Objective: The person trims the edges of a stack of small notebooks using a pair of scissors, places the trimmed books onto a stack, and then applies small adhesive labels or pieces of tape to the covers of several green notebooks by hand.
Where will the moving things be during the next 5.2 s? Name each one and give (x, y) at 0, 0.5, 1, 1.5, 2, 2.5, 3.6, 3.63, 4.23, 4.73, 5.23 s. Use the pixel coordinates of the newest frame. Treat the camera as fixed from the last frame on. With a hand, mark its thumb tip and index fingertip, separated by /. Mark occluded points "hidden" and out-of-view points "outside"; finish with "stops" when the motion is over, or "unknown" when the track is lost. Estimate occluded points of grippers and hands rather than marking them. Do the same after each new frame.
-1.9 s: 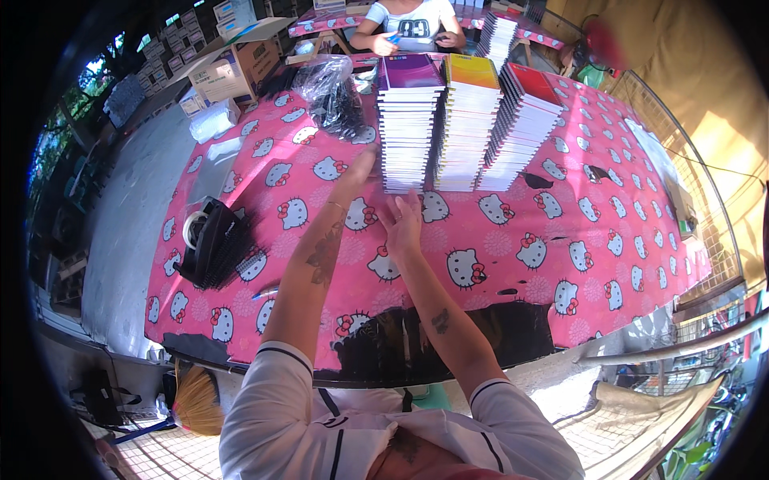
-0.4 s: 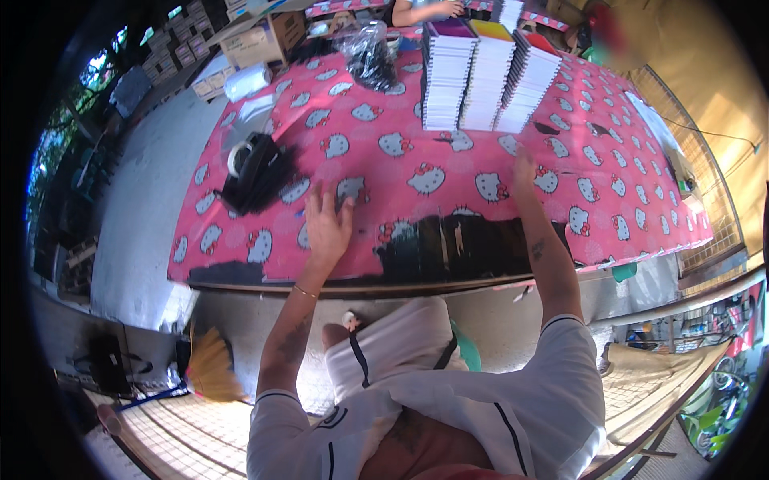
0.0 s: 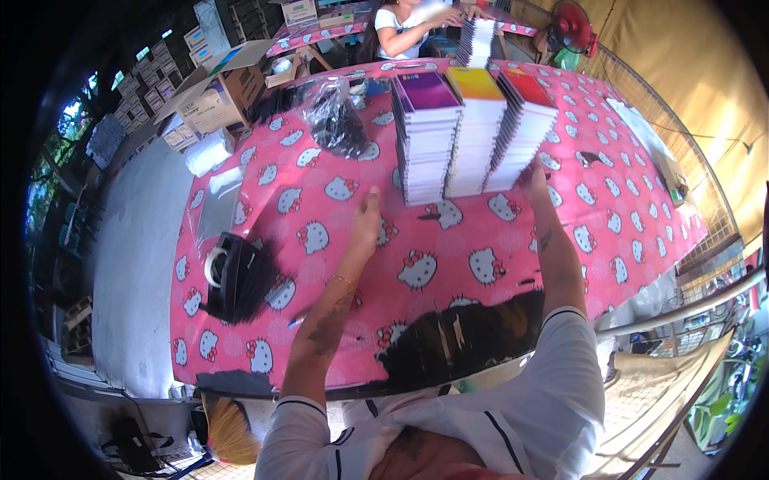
bundle of green notebooks: hidden hidden hidden hidden hidden hidden (164, 80) (164, 80) (236, 68) (241, 70) (217, 55)
left hand: (370, 189)/(373, 194) (385, 149)/(408, 151) (340, 200)/(348, 202) (253, 422)/(248, 418) outside (179, 414)/(184, 414) (148, 112)/(158, 105) (154, 105)/(164, 99) (235, 51)/(247, 57) (245, 53)/(253, 58) (218, 46)/(230, 50)
right hand: (534, 153)/(518, 154) (515, 156)/(499, 157) (516, 180)/(508, 181) (227, 366)/(216, 359) (187, 369)/(181, 353) (172, 359)/(173, 351) (136, 168)/(139, 156) (136, 160)/(139, 149) (168, 116)/(175, 106) (177, 118)/(183, 109) (181, 101)/(197, 96)

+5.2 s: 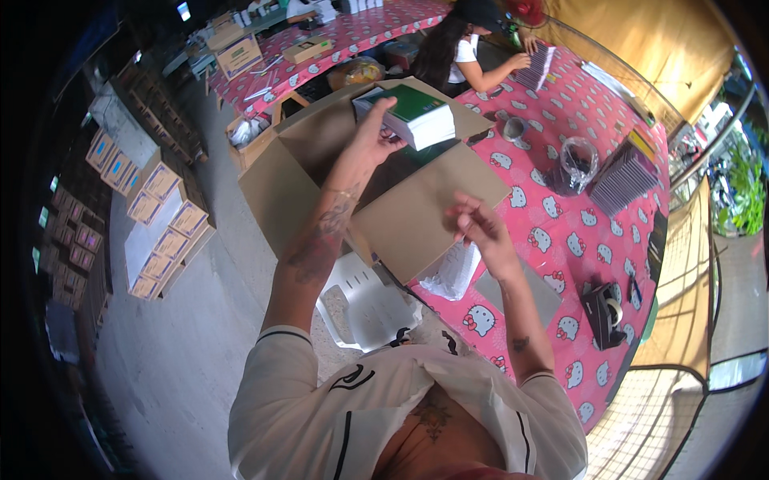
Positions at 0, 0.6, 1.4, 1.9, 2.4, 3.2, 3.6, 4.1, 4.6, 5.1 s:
bundle of green notebooks: (417, 116) (529, 211) (594, 243) (591, 229) stops
bundle of green notebooks: hidden (419, 148) (419, 148) (417, 152) (418, 148) (403, 122) (577, 152) (614, 217) (610, 227) (592, 216)
left hand: (396, 98)/(395, 106) (418, 132)/(409, 112) (386, 171)/(380, 158) (413, 148)/(405, 164) (402, 126)/(395, 145) (374, 111)/(379, 118) (554, 157)/(542, 142) (484, 157)/(485, 143) (380, 165)/(379, 172) (408, 185)/(405, 195)
right hand: (464, 215)/(459, 196) (551, 216)/(535, 207) (609, 233)/(602, 234) (569, 199)/(576, 188) (559, 232)/(560, 224) (538, 221)/(534, 207) (561, 191)/(559, 163) (614, 226)/(605, 225) (612, 227)/(599, 228) (603, 218)/(587, 220)

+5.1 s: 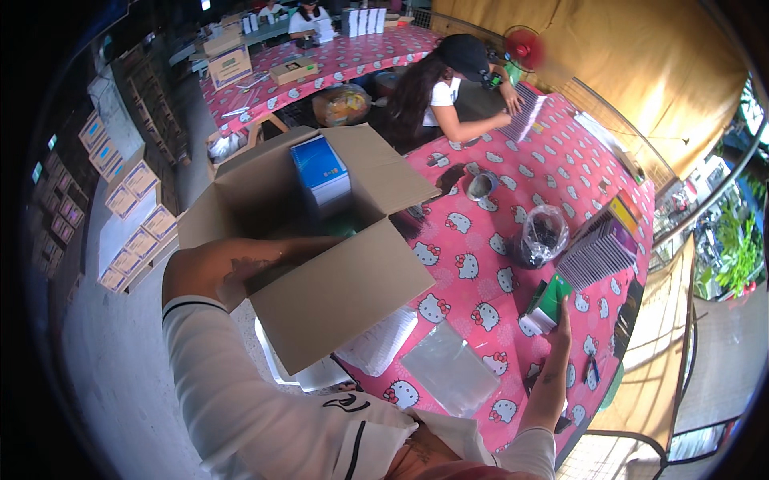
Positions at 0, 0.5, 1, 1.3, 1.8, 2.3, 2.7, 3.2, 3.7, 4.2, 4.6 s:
bundle of green notebooks: (341, 226) (339, 223) (345, 225) (333, 229) (319, 163) (486, 288) (488, 333) (480, 343) (457, 339) stops
bundle of grey-backed notebooks: hidden hidden hidden hidden hidden (336, 240) hidden hidden hidden hidden (306, 240)
left hand: (348, 244)/(346, 251) (364, 234)/(362, 241) (358, 227)/(353, 232) (340, 224)/(340, 231) (307, 174)/(338, 146) (335, 223)/(326, 239) (360, 249)/(350, 256) (376, 248)/(367, 252) (382, 250)/(374, 252) (381, 252)/(374, 252) (320, 242)/(319, 244)
right hand: (568, 298)/(550, 296) (578, 319)/(567, 324) (577, 330)/(566, 330) (567, 334)/(569, 329) (531, 265)/(507, 206) (516, 302)/(493, 282) (508, 348)/(490, 330) (497, 356)/(478, 341) (476, 351)/(459, 337) stops

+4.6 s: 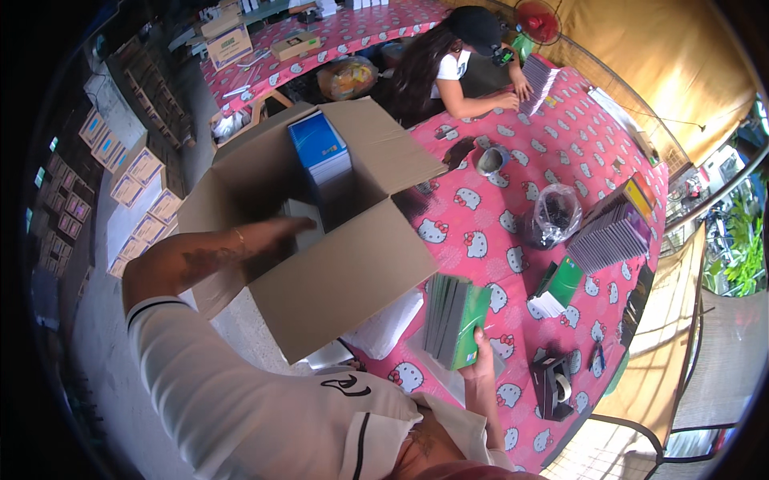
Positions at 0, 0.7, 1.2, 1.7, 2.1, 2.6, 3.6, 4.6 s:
bundle of green notebooks: (457, 322) (506, 359) outside outside outside (616, 447) (627, 326) (646, 328)
bundle of grey-backed notebooks: (305, 223) (326, 340) (492, 448) outside (569, 472) (591, 434) (580, 315) (586, 318)
left hand: (319, 225)/(319, 226) (270, 315)/(307, 292) (498, 446)/(503, 429) outside (574, 473)/(577, 462) (595, 427)/(593, 417) (578, 303)/(564, 296) (616, 318)/(592, 309)
right hand: (478, 332)/(460, 315) (522, 376)/(503, 330) outside/(518, 466) outside outside (619, 441)/(608, 433) (617, 310)/(602, 309) (626, 302)/(601, 296)

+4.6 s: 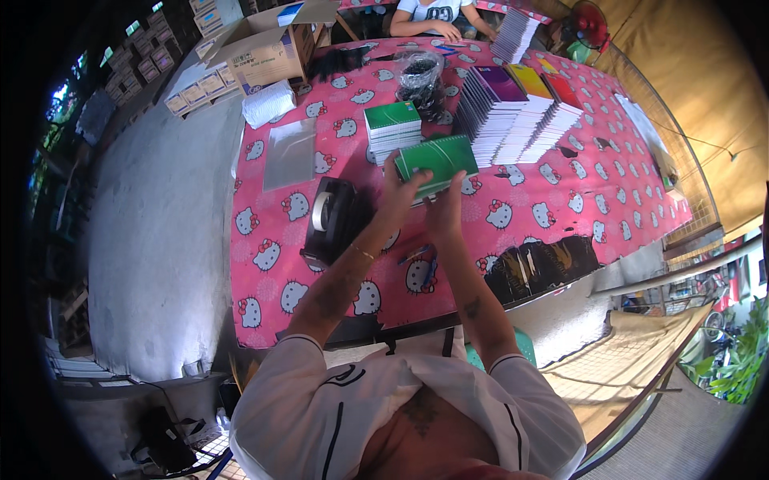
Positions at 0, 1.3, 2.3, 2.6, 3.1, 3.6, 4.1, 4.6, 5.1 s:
bundle of green notebooks: (436, 164) (416, 154) (419, 167) stops
thin stack of green notebooks: hidden (417, 146) (382, 155) (383, 155) (386, 179) (483, 242) (474, 230) (454, 235) (466, 243)
blue-handled cutters: (423, 260) (423, 260) (423, 260) (423, 260) (423, 260) (423, 260) (429, 261) (303, 295) (313, 308)
left hand: (430, 173)/(407, 152) (406, 155)/(369, 147) (370, 157)/(366, 164) (373, 156)/(367, 162) (388, 178)/(367, 167) (474, 252)/(462, 223) (427, 267)/(416, 247) (311, 285)/(290, 282) (407, 255)/(399, 244)
right hand: (466, 176)/(446, 168) (441, 186)/(443, 165) (423, 165)/(426, 151) (416, 166)/(425, 153) (451, 169)/(451, 154) (491, 250)/(485, 213) (483, 224)/(477, 216) (466, 228)/(467, 204) (476, 252)/(470, 242)

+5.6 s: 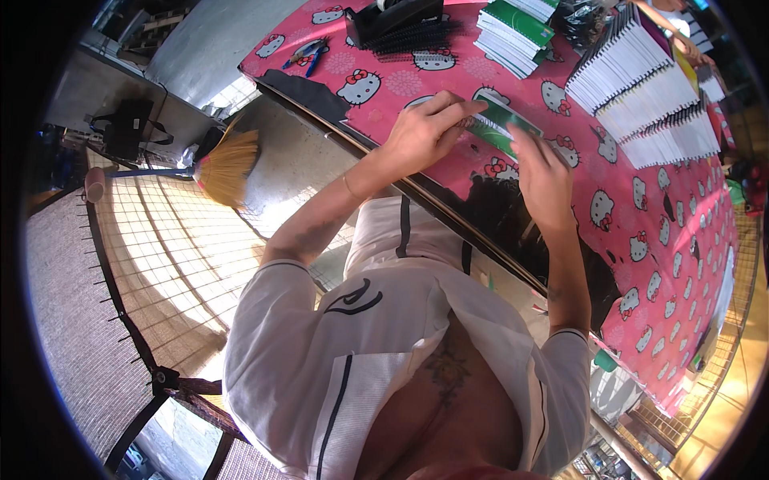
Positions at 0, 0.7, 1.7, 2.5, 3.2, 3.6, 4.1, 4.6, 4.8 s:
single green notebook: (499, 124) (457, 162) (458, 162) (462, 159) (459, 167) (455, 166) (452, 166) (451, 157) (447, 159)
black spiral binding coil: hidden hidden hidden (406, 146) (403, 139) (404, 143) (403, 139) (396, 128) (418, 136)
left hand: (459, 131)/(478, 112) (429, 160)/(450, 133) outside (400, 155)/(403, 134) (405, 142)/(405, 134) (419, 155)/(421, 136) (437, 170)/(414, 121) (447, 193)/(433, 136) (442, 213)/(438, 161)
right hand: (514, 150)/(512, 132) (464, 170)/(465, 157) (467, 171)/(466, 156) (470, 168)/(470, 154) (469, 172)/(468, 160) (463, 171)/(463, 159) (459, 168)/(458, 156) stops

